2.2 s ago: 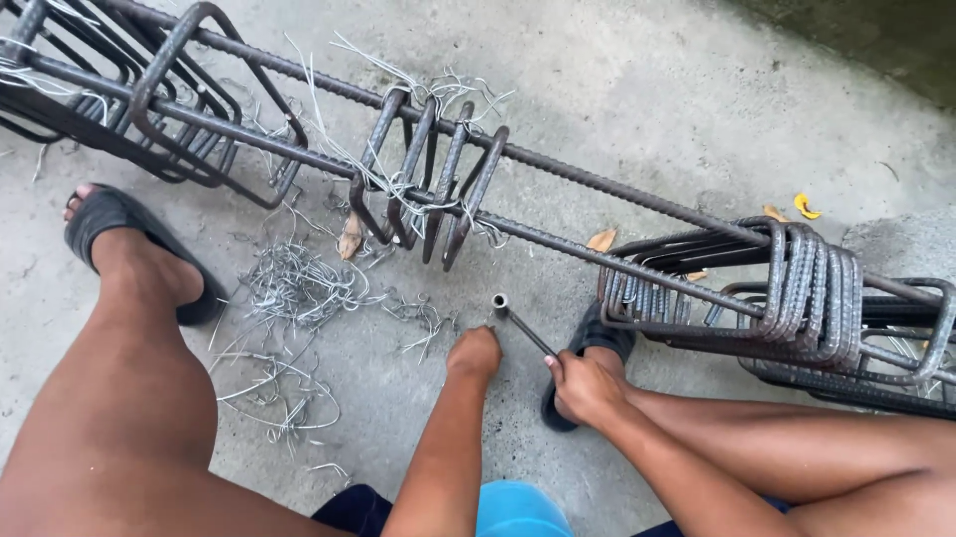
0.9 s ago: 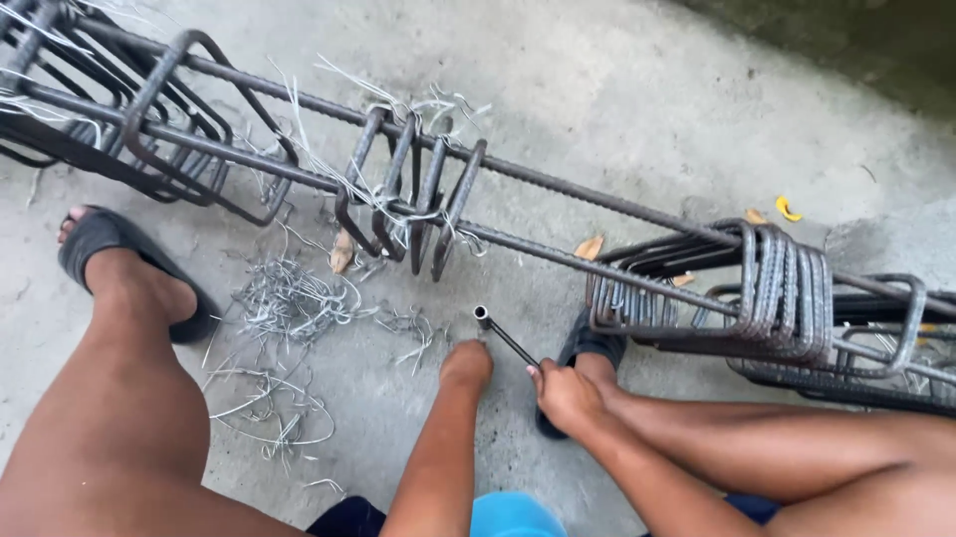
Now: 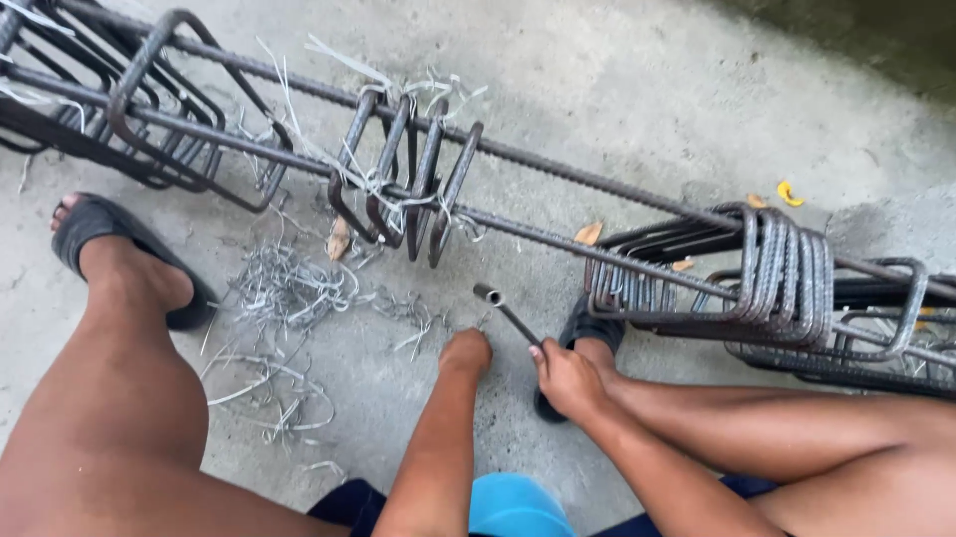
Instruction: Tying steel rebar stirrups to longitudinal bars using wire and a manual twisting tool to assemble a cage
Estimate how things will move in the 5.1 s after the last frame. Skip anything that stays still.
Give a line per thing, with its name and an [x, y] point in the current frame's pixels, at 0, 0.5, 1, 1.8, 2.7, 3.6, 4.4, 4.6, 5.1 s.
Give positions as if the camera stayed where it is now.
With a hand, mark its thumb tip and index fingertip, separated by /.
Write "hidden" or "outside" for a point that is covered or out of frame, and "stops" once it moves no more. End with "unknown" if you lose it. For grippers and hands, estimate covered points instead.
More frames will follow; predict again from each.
T-handle socket wrench: [521, 327] [539, 302] [537, 307] [536, 303] [510, 317] [515, 319] [523, 319] [523, 318] [531, 313]
bent piece of tie wire: [482, 321] hidden hidden hidden hidden [474, 312] [479, 310] [481, 311] [464, 308]
left hand: [481, 336]/[474, 348] [475, 321]/[471, 338] [474, 316]/[474, 318] [466, 333]/[465, 334] [458, 334]/[458, 338] [470, 329]/[467, 337] [473, 329]/[469, 340] [472, 326]/[469, 336] [460, 309]/[479, 319]
right hand: [537, 353]/[546, 362] [548, 333]/[553, 351] [546, 335]/[547, 352] [541, 330]/[542, 349] [529, 346]/[539, 361] [530, 344]/[539, 358] [535, 347]/[546, 361] [538, 345]/[546, 355] [542, 342]/[547, 357]

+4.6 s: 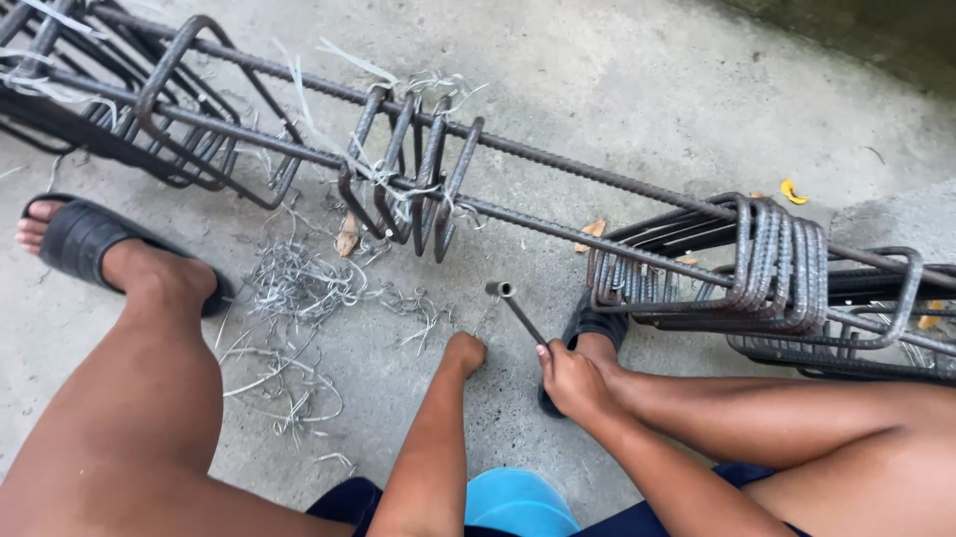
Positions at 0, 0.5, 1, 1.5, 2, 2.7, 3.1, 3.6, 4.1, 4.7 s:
T-handle socket wrench: [527, 324] [535, 319] [528, 311] [523, 314] [504, 329] [499, 335] [495, 336] [496, 330] [509, 320] [509, 335]
bent piece of tie wire: [485, 318] [469, 315] [486, 312] [486, 316] [476, 325] [467, 339] [468, 331] stops
left hand: [477, 333]/[473, 343] [465, 315]/[484, 326] [488, 322]/[492, 335] [487, 324]/[493, 355] [478, 328]/[478, 349] [467, 345]/[458, 353] [465, 340]/[459, 358] stops
right hand: [543, 350]/[550, 361] [546, 347]/[551, 363] [536, 341]/[540, 359] [535, 344]/[540, 363] [520, 352]/[531, 368] [516, 354]/[531, 365] [516, 354]/[528, 367] [516, 352]/[525, 371] [519, 351]/[527, 369] [522, 360]/[533, 373]

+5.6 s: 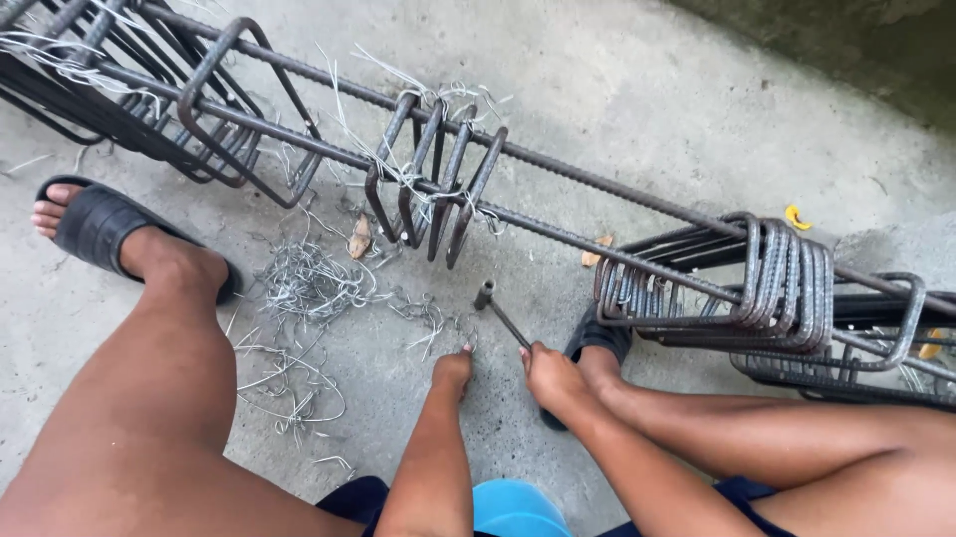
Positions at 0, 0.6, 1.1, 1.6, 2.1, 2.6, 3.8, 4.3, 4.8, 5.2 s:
T-handle socket wrench: [511, 327] [516, 328] [526, 292] [512, 365] stops
bent piece of tie wire: [471, 339] [472, 333] [448, 333] [422, 336] [507, 384] [553, 324] [590, 254] [644, 211] [696, 144] [747, 123]
left hand: [474, 347]/[466, 373] [477, 345]/[469, 369] [442, 333]/[454, 359] [410, 337]/[416, 346] [482, 411]/[489, 402] [522, 354]/[515, 353] [553, 296]/[541, 275] [607, 280]/[608, 264] [626, 195]/[639, 151] [707, 223]/[712, 201]
right hand: [520, 348]/[532, 359] [532, 352]/[542, 363] [537, 326]/[536, 320] [495, 334]/[508, 328] [536, 384]/[541, 360] [590, 316]/[624, 313] [628, 204]/[622, 189] [687, 221]/[644, 216] [705, 158]/[669, 170] [737, 129]/[714, 139]

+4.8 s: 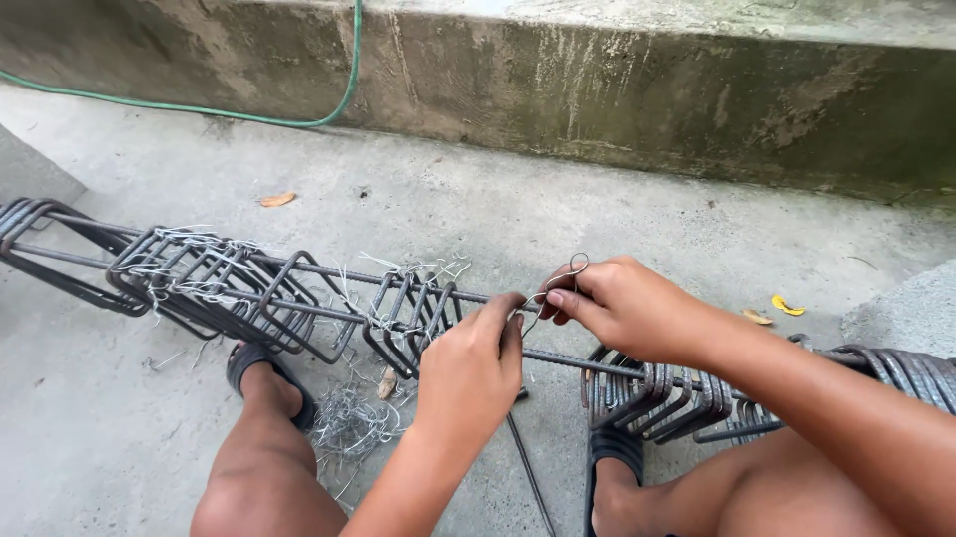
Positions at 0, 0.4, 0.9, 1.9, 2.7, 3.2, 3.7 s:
bent piece of tie wire: [550, 291] [566, 278] [509, 326] hidden hidden hidden hidden
left hand: [515, 325]/[520, 299] [554, 335]/[555, 322] [613, 377]/[612, 373] [471, 327]/[485, 317] unknown
right hand: [553, 299]/[544, 307] [566, 281]/[561, 287] [523, 300]/[520, 297] [509, 317]/[515, 302] unknown

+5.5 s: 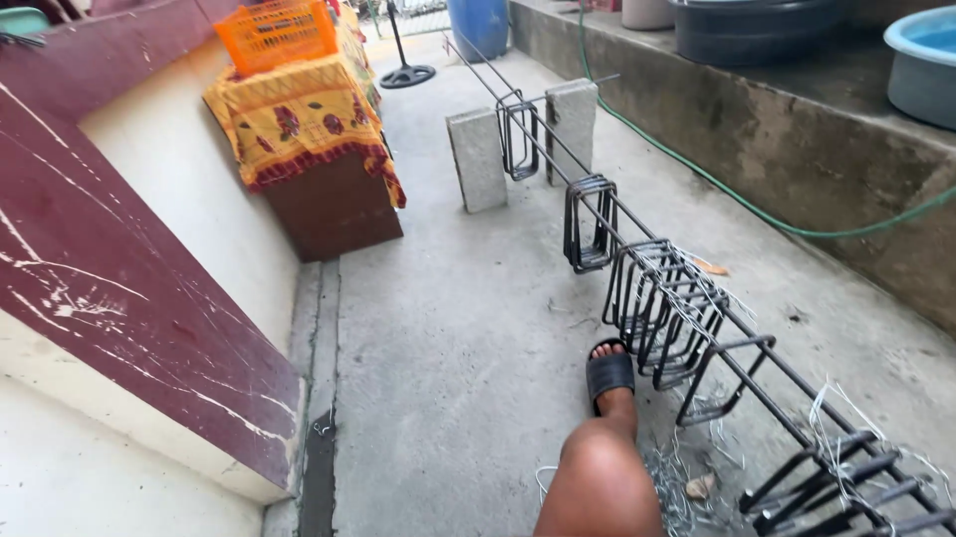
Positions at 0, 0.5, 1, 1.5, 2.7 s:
bent piece of tie wire: hidden hidden hidden outside [891, 495]

